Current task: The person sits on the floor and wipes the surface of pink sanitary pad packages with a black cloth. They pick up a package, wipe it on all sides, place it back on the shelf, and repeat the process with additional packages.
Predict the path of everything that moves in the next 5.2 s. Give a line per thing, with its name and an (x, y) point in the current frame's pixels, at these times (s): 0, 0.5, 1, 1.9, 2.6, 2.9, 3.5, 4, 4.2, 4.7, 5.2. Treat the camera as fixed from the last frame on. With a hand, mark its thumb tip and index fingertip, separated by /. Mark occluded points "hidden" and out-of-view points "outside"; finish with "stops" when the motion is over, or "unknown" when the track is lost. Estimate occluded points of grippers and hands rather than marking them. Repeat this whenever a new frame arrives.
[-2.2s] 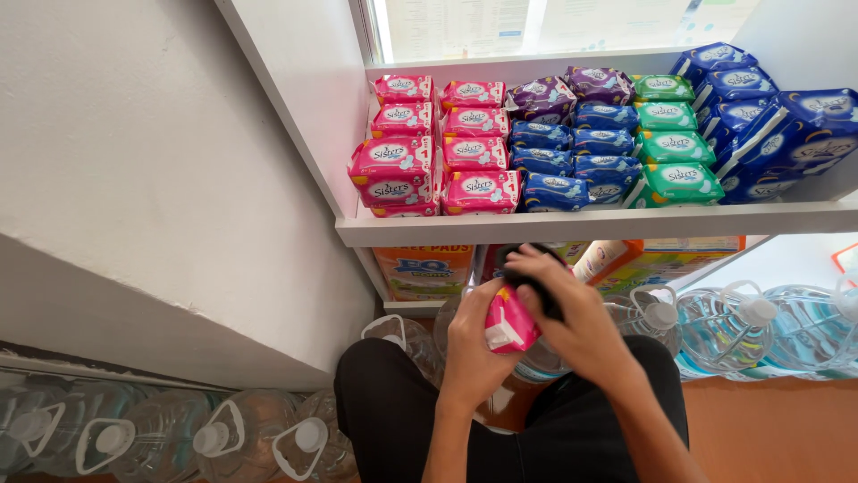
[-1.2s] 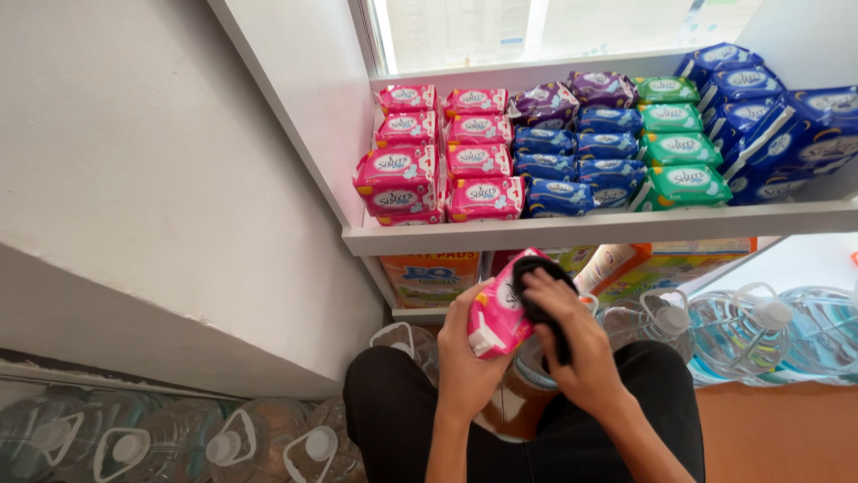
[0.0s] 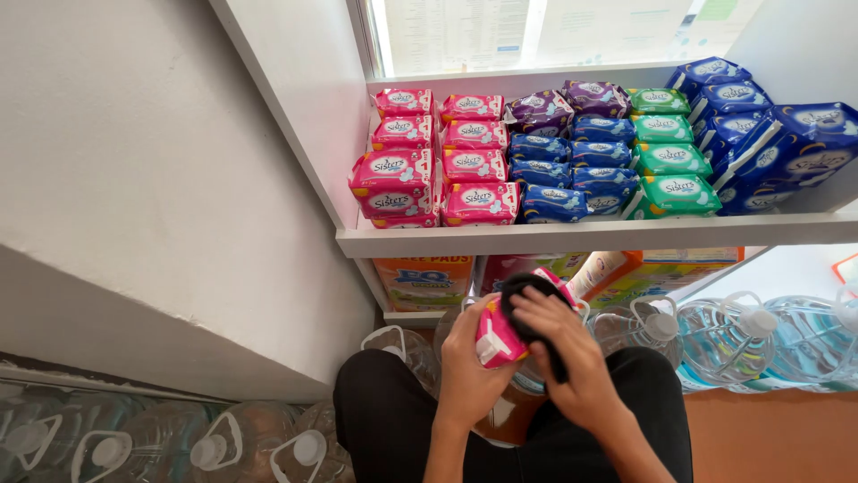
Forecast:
pink sanitary pad package: (523, 319) (533, 321) (543, 335) (520, 334) (518, 333) (512, 326) (516, 317) (518, 330) (512, 313) (498, 310) (512, 311)
black cloth: (534, 314) (525, 317) (551, 306) (546, 315) (548, 307) (506, 321) (508, 312) (530, 297) (517, 315) (524, 316) (511, 317)
left hand: (523, 360)/(500, 297) (525, 356)/(506, 303) (558, 372)/(526, 309) (529, 367)/(507, 306) (519, 373)/(504, 309) (507, 363)/(490, 307) (510, 352)/(483, 302) (524, 357)/(505, 307) (510, 354)/(487, 291) (507, 348)/(484, 290) (509, 346)/(492, 296)
right hand: (529, 348)/(513, 316) (517, 354)/(498, 317) (540, 319)/(529, 291) (541, 345)/(532, 315) (542, 328)/(534, 295) (501, 353)/(485, 314) (499, 346)/(482, 309) (519, 320)/(505, 286) (511, 360)/(496, 316) (519, 346)/(504, 313) (512, 348)/(490, 314)

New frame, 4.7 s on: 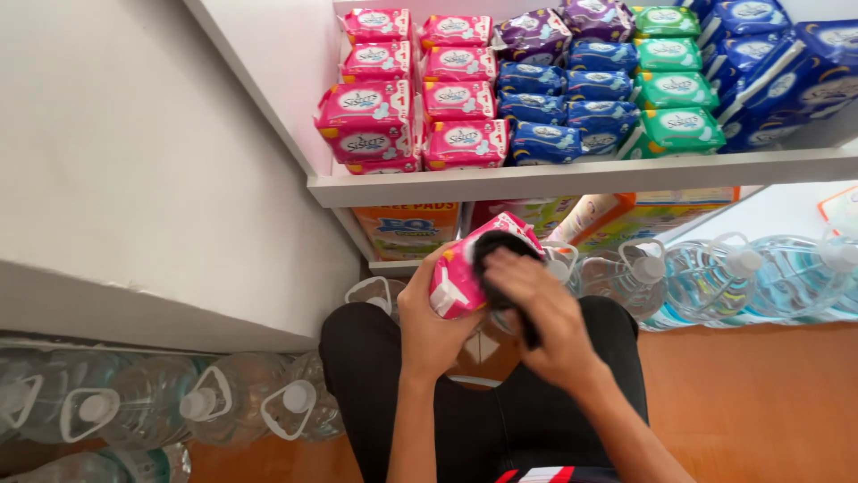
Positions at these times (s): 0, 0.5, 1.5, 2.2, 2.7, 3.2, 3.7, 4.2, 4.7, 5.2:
pink sanitary pad package: (480, 267) (495, 267) (531, 282) (512, 301) (517, 303) (494, 296) (507, 296) (505, 274) (494, 275) (509, 269)
black cloth: (507, 274) (493, 275) (527, 273) (574, 267) (548, 266) (559, 254) (575, 262) (558, 284) (549, 263) (563, 279)
left hand: (489, 307)/(465, 245) (491, 304)/(473, 252) (530, 323)/(501, 271) (509, 319)/(493, 285) (537, 334)/(517, 271) (494, 307)/(477, 277) (500, 302)/(488, 276) (484, 283)/(503, 275) (480, 287)/(500, 275) (513, 291)/(498, 281)
right hand: (500, 307)/(485, 271) (493, 310)/(470, 272) (521, 311)/(504, 272) (602, 248)/(580, 237) (542, 286)/(536, 249) (573, 248)/(561, 257) (567, 273)/(567, 243) (532, 319)/(562, 276) (539, 278)/(549, 243) (569, 268)/(561, 252)

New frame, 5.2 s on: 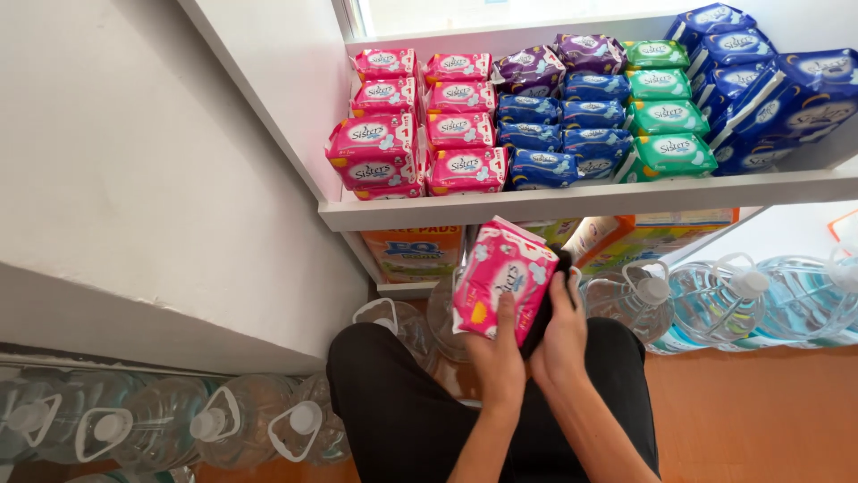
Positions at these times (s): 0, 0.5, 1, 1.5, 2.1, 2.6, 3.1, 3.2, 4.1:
pink sanitary pad package: (503, 280) (498, 280) (487, 281) (465, 281) (513, 322) (508, 326) (471, 304) stops
black cloth: (555, 290) (510, 230) (494, 248) (520, 274) (518, 256) (520, 264) (507, 289) (508, 290) (524, 299)
left hand: (506, 301)/(492, 292) (521, 304)/(486, 262) (505, 302)/(473, 256) (500, 284)/(444, 261) (512, 318)/(502, 290) (508, 315)/(504, 281) (460, 293)/(466, 277) (457, 296)/(466, 280) (448, 290)/(466, 278)
right hand: (559, 278)/(553, 264) (503, 246)/(496, 227) (497, 265)/(476, 241) (510, 277)/(512, 245) (524, 268)/(499, 239) (536, 287)/(531, 259) (505, 323)/(487, 284) (512, 321)/(494, 284) (524, 299)/(508, 269)

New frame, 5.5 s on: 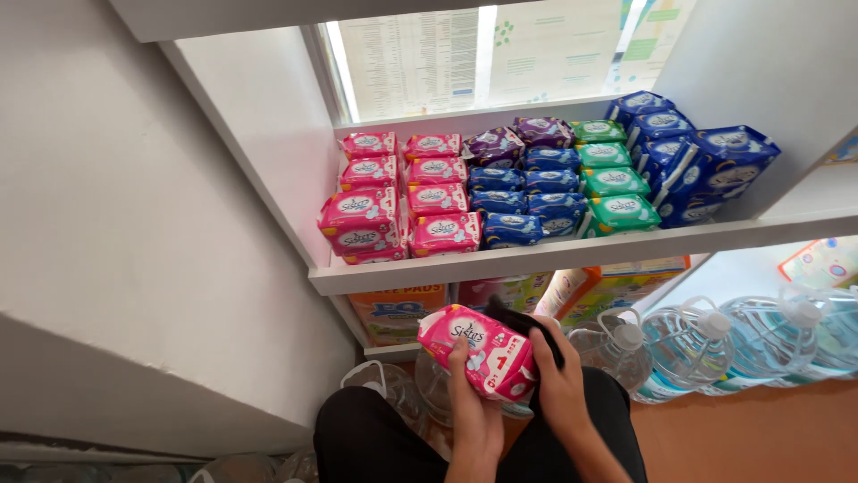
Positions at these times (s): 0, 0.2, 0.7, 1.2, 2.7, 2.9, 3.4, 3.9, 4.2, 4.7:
pink sanitary pad package: (479, 352) (475, 349) (462, 347) (496, 380) (488, 392) (480, 380) (493, 426) (478, 409) (499, 428) (426, 353)
black cloth: (527, 333) (526, 329) (508, 317) (498, 316) (506, 328) (507, 332) (495, 349) (494, 343) (482, 356) (484, 358)
left hand: (457, 346)/(478, 336) (456, 346)/(466, 339) (448, 343)/(459, 336) (484, 368)/(495, 359) (471, 374)/(484, 367) (463, 361)/(476, 357) (485, 410)/(504, 408) (466, 382)/(480, 371) (494, 415)/(509, 406) (408, 344)/(425, 334)
right hand: (535, 338)/(524, 323) (526, 326)/(514, 318) (515, 335)/(506, 321) (513, 328)/(502, 336) (506, 339)/(493, 331) (511, 346)/(497, 329) (509, 352)/(493, 346) (501, 367)/(478, 342) (505, 359)/(500, 342) (484, 402)/(476, 357)

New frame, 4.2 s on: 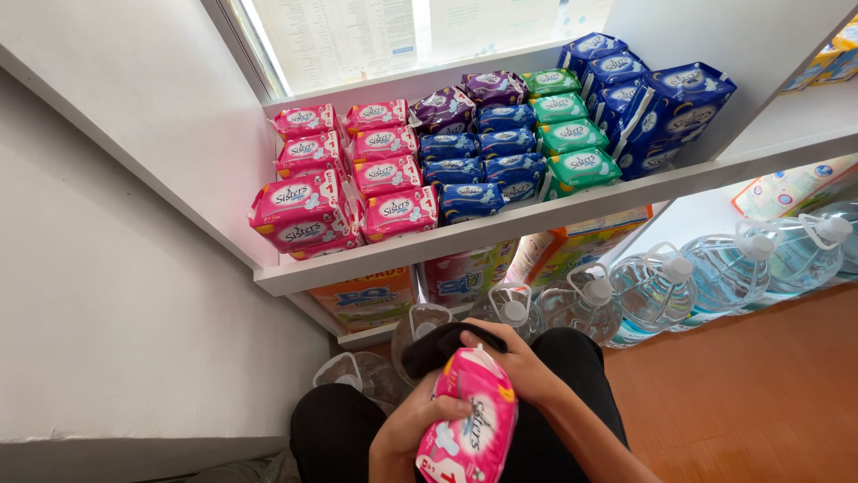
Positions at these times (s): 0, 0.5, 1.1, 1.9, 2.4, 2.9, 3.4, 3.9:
pink sanitary pad package: (471, 419) (388, 348) (374, 343) (382, 346) (383, 334) (427, 351) (444, 381) (406, 340)
black cloth: (448, 343) (444, 354) (434, 355) (442, 337) (433, 320) (451, 299) (445, 318) (476, 356)
left hand: (463, 407)/(480, 393) (368, 343)/(386, 328) (358, 351)/(389, 337) (379, 357)/(412, 343) (391, 342)/(409, 324) (426, 363)/(417, 330) (430, 378)/(438, 349) (383, 344)/(402, 326)
right hand: (472, 345)/(466, 326) (449, 400)/(434, 356) (421, 405)/(415, 363) (428, 383)/(434, 329) (429, 365)/(423, 311) (455, 296)/(451, 311) (449, 326)/(425, 317) (481, 351)/(473, 344)

